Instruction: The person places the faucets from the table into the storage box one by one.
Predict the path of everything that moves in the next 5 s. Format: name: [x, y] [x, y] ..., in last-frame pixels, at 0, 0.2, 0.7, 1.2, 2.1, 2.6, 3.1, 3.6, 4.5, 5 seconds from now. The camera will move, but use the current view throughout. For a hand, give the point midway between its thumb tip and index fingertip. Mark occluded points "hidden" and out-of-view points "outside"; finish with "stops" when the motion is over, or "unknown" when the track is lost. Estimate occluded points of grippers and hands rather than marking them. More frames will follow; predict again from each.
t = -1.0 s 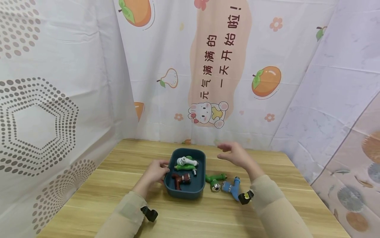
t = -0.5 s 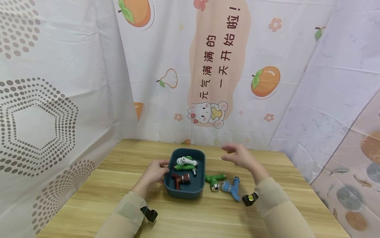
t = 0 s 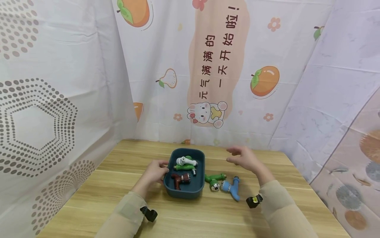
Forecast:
right hand: [226, 156] [228, 157] [232, 161] [234, 165] [236, 173] [236, 177] [235, 182] [235, 184] [238, 187] [239, 189]

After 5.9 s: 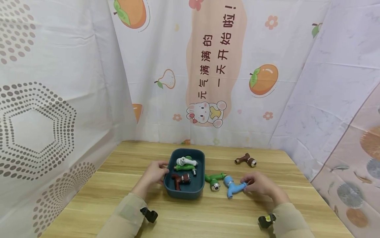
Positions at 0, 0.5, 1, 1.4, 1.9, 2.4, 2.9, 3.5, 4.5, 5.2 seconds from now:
blue plastic faucet: [233, 186] [234, 181] [237, 174] [238, 171] [238, 171] [236, 172] [233, 172] [227, 171] [215, 167] [206, 167]
right hand: [242, 189] [244, 184] [246, 177] [248, 175] [248, 175] [247, 176] [243, 176] [236, 174] [224, 169] [215, 169]

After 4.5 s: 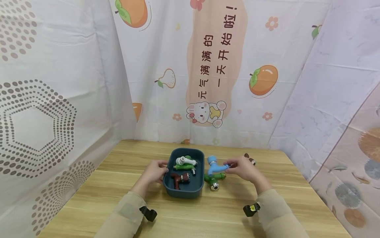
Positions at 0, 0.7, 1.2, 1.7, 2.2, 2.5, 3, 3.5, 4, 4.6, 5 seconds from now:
blue plastic faucet: [215, 167] [206, 167] [198, 169] [192, 172] [187, 173] [186, 172] [182, 173] [181, 173] [178, 173] stops
right hand: [224, 169] [214, 169] [207, 170] [201, 172] [196, 172] [194, 171] [190, 171] [189, 171] [190, 169] [191, 167] [193, 164]

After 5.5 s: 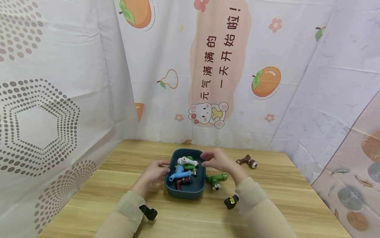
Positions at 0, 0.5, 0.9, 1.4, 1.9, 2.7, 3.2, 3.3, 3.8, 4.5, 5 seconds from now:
right hand: [199, 163] [204, 160] [208, 159] [214, 159] [220, 163] [223, 168] [224, 171] [224, 172] [223, 174] [222, 178] [221, 178]

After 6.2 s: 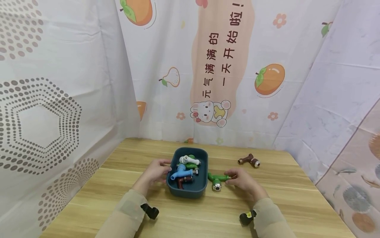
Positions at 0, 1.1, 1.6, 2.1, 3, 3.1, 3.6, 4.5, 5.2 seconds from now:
green plastic faucet: [217, 180] [217, 178] [218, 175] [222, 170] [229, 164] [229, 165] [229, 164] [222, 165] [213, 166]
right hand: [225, 180] [226, 182] [227, 180] [232, 174] [238, 170] [238, 170] [239, 170] [231, 170] [222, 169]

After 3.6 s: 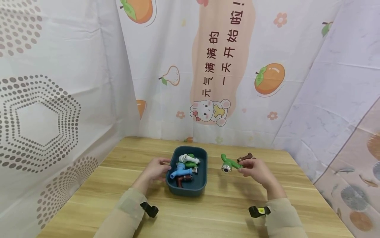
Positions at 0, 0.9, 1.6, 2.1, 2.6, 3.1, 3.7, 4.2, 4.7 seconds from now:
green plastic faucet: [229, 163] [221, 164] [212, 165] [207, 163] [203, 163] [198, 164] [194, 167] [189, 169] [186, 169]
right hand: [238, 169] [230, 170] [222, 168] [217, 167] [212, 167] [208, 168] [202, 169] [198, 170] [195, 170]

